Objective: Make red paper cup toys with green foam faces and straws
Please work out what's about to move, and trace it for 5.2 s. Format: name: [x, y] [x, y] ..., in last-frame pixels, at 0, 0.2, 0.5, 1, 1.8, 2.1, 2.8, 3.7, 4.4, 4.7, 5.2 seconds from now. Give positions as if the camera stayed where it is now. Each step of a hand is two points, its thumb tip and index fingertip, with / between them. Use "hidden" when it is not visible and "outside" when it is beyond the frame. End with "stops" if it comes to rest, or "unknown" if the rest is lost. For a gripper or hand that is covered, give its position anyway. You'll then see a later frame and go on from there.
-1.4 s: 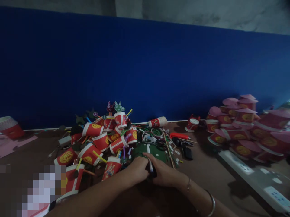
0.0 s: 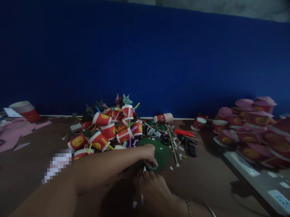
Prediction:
white marker pen: [144, 184] [142, 182] [142, 177] [143, 179] [143, 181] [151, 188] [173, 175] [172, 156] [168, 158] stops
black tape roll: [151, 166] [152, 166] [152, 165] [152, 166] [152, 165] [152, 165] [152, 165] hidden [156, 163] [158, 162] [159, 160]
left hand: [158, 168]/[152, 164] [158, 173]/[153, 163] [159, 174]/[153, 163] [157, 172]/[153, 163] [156, 171]/[153, 163] [155, 170]/[152, 162] [157, 171]/[152, 163] [156, 165]/[154, 158] [156, 170]/[156, 150] [160, 172]/[159, 151] [157, 168]/[158, 157]
right hand: [143, 186]/[142, 183] [142, 185]/[141, 183] [142, 181]/[140, 178] [140, 180]/[141, 177] [144, 184]/[142, 180] [152, 188]/[147, 185] [167, 174]/[161, 176] [165, 154]/[161, 151] stops

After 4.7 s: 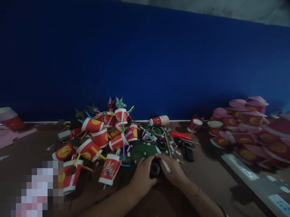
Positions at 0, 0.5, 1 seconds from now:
left hand: [157, 181]/[155, 158] [153, 176]/[154, 164] [156, 178]/[155, 165]

